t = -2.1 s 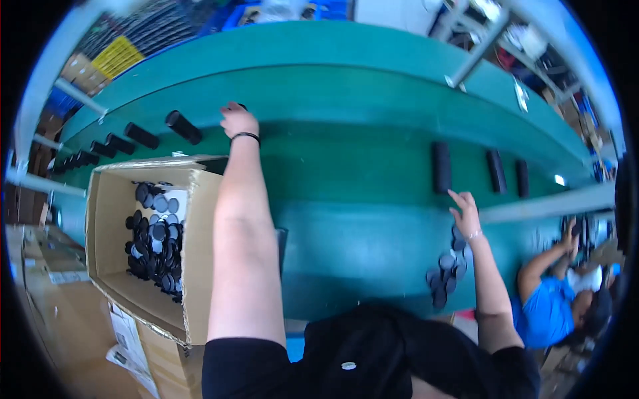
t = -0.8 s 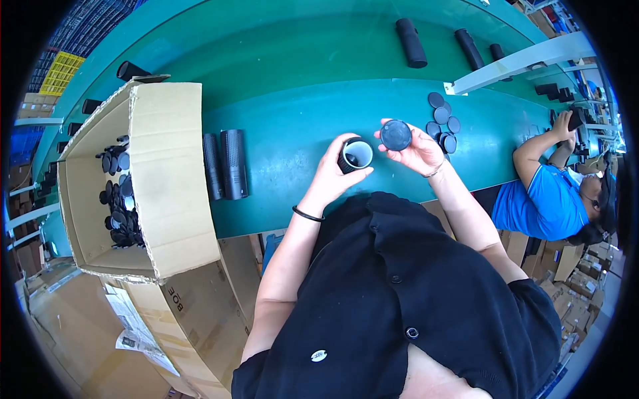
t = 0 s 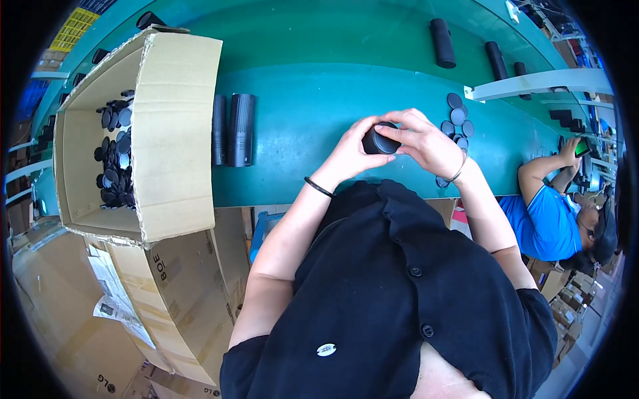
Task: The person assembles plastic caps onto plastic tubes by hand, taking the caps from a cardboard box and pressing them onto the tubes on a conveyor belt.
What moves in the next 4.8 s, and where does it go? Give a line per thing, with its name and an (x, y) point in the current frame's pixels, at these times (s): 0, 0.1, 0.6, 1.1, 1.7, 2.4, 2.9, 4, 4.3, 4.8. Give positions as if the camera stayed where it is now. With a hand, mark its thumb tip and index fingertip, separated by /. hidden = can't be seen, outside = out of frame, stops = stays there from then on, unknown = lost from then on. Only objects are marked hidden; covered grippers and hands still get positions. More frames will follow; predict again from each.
black plastic tube: (377, 143) (376, 143) (377, 145) (377, 148) (377, 149) (377, 151) (376, 151) (376, 152) (379, 153) (376, 159)
round black plastic cap: (386, 138) (387, 137) (394, 137) (398, 142) (402, 141) (406, 143) (403, 143) (397, 145) (401, 147) (393, 161)
left hand: (391, 160)/(384, 121) (392, 160)/(384, 122) (395, 157)/(389, 122) (401, 159)/(394, 127) (404, 161)/(394, 127) (411, 166)/(401, 132) (408, 165)/(397, 133) (408, 167)/(393, 132) (410, 168)/(396, 132) (395, 166)/(389, 138)
right hand: (400, 153)/(381, 126) (398, 156)/(382, 126) (398, 155)/(396, 124) (406, 162)/(396, 133) (410, 160)/(400, 133) (413, 163)/(402, 137) (412, 161)/(399, 136) (410, 163)/(393, 138) (413, 166)/(395, 141) (397, 161)/(383, 143)

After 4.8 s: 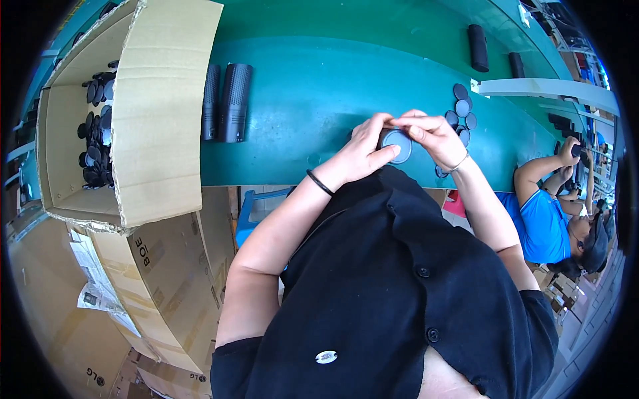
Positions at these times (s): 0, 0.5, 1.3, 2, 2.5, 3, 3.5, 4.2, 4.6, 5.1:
black plastic tube: (386, 144) (391, 148) (398, 115) (442, 10) (465, 32) stops
black plastic tube: hidden outside outside outside (360, 60) (354, 86) (394, 126) (375, 119) (375, 125) (378, 129)
round black plastic cap: (396, 147) (387, 154) (393, 130) hidden hidden hidden hidden hidden hidden hidden
round black plastic cap: hidden hidden hidden hidden hidden (444, 119) (407, 100) (397, 113) (385, 120) (390, 124)
left hand: (398, 152)/(394, 123) (393, 168)/(386, 119) (403, 146)/(391, 98) outside (341, 67)/(353, 40) (356, 97)/(340, 64) (392, 144)/(397, 110) (380, 137)/(374, 101) (388, 148)/(380, 108) (392, 150)/(385, 107)
right hand: (401, 147)/(388, 127) (390, 142)/(376, 130) (392, 126)/(378, 119) (435, 66)/(431, 48) (446, 129)/(447, 123) (437, 123)/(453, 121) (403, 112)/(418, 98) (413, 110)/(393, 98) (389, 140)/(382, 111) (392, 144)/(385, 116)

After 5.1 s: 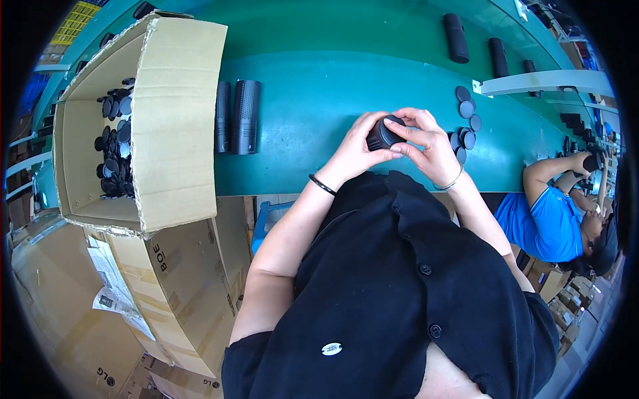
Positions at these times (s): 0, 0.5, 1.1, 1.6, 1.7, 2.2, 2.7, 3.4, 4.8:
black plastic tube: (379, 136) (379, 138) (368, 142) (364, 140) (364, 131) (406, 31) (475, 44) stops
black plastic tube: (246, 117) (246, 117) (246, 117) (246, 117) (246, 117) (242, 126) (320, 97) (354, 123) (374, 122)
round black plastic cap: (392, 131) (396, 131) (383, 148) (378, 147) (378, 141) hidden hidden hidden hidden
round black plastic cap: hidden hidden hidden hidden hidden hidden hidden (431, 123) (408, 144)
left hand: (397, 156)/(388, 115) (400, 155)/(391, 117) (388, 148)/(380, 117) (385, 162)/(371, 122) (385, 157)/(372, 118) (284, 93)/(246, 78) (338, 104)/(311, 72) (371, 136)/(353, 104) (385, 143)/(370, 93)
right hand: (396, 149)/(387, 123) (399, 150)/(388, 124) (390, 132)/(372, 126) (382, 144)/(367, 130) (384, 139)/(369, 128) (422, 65)/(413, 47) (443, 121)/(437, 104) (448, 117)/(423, 103) (410, 163)/(385, 117)

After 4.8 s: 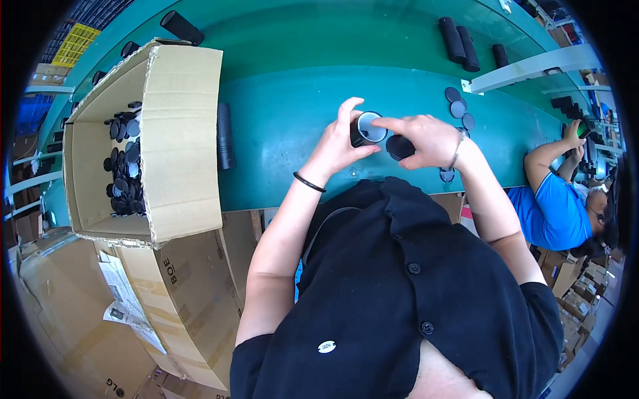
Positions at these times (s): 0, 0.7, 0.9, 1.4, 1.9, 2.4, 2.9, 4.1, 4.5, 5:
round black plastic cap: (400, 148) (398, 107) (397, 108) (387, 112) (382, 121) (382, 123) stops
left hand: (379, 150)/(361, 103) (384, 139)/(371, 104) (385, 140)/(371, 105) (385, 142)/(372, 106) (390, 145)/(379, 109) (389, 144)/(379, 108) (395, 147)/(379, 115) stops
right hand: (404, 166)/(376, 124) (413, 112)/(386, 93) (414, 113)/(388, 90) (396, 134)/(382, 94) (395, 137)/(372, 111) (393, 139)/(368, 118) (394, 148)/(374, 120) (399, 141)/(375, 120) (398, 143)/(373, 124) (392, 132)/(378, 108)

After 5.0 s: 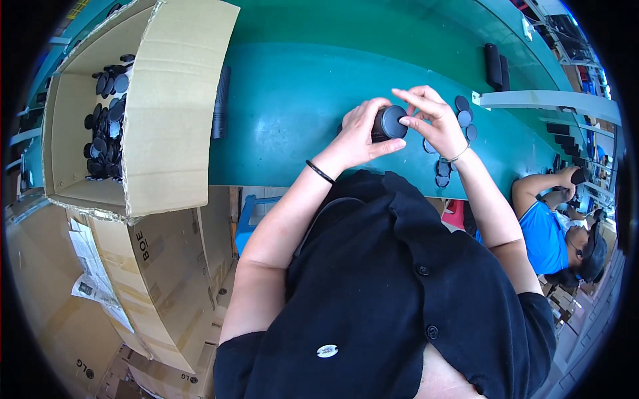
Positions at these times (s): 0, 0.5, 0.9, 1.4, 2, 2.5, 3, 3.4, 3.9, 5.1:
black plastic tube: (381, 126) (384, 116) (387, 117) (382, 121) (381, 124) (378, 124) (377, 128) (377, 114) (444, 32) (479, 58)
black plastic tube: outside outside outside outside outside outside outside outside outside (397, 112)
round black plastic cap: (394, 122) (417, 100) (425, 102) (397, 115) (397, 118) (390, 129) (381, 137) (377, 130) hidden hidden
left hand: (402, 144)/(388, 109) (401, 141)/(387, 100) (401, 139)/(386, 100) (399, 140)/(388, 101) (401, 143)/(389, 104) (389, 133)/(380, 106) (392, 154)/(371, 107) (389, 145)/(368, 101) outside (380, 136)/(365, 102)
right hand: (401, 128)/(392, 102) (423, 109)/(408, 84) (445, 97)/(411, 86) (401, 132)/(390, 104) (398, 136)/(388, 108) (399, 126)/(386, 103) (382, 131)/(368, 122) (381, 126)/(365, 118) (436, 77)/(430, 50) (425, 152)/(425, 129)

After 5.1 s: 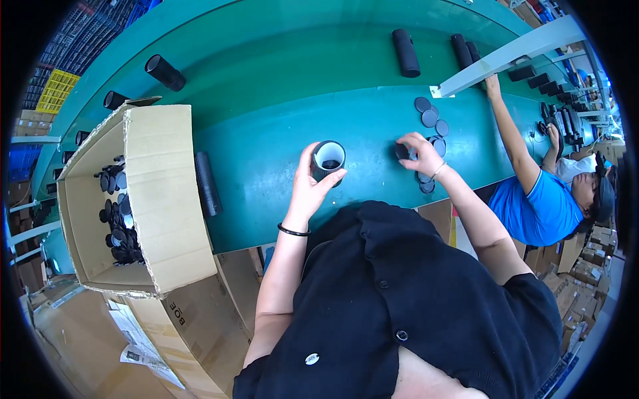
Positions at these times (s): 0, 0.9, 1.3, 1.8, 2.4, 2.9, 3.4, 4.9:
black plastic tube: (327, 163) (338, 175) (335, 180) (337, 177) (336, 176) (337, 177) (337, 179) (331, 180)
round black plastic cap: (402, 152) (368, 144) (356, 150) (361, 150) (351, 164) stops
left hand: (346, 173)/(325, 146) (358, 189)/(342, 152) (352, 190)/(344, 154) (363, 193)/(350, 155) (362, 181)/(343, 149) (365, 181)/(345, 149) stops
right hand: (403, 165)/(397, 143) (384, 154)/(369, 124) (372, 158)/(360, 127) (376, 143)/(352, 137) (358, 183)/(341, 156) (361, 182)/(345, 159) (364, 185)/(347, 160) (367, 179)/(341, 161)

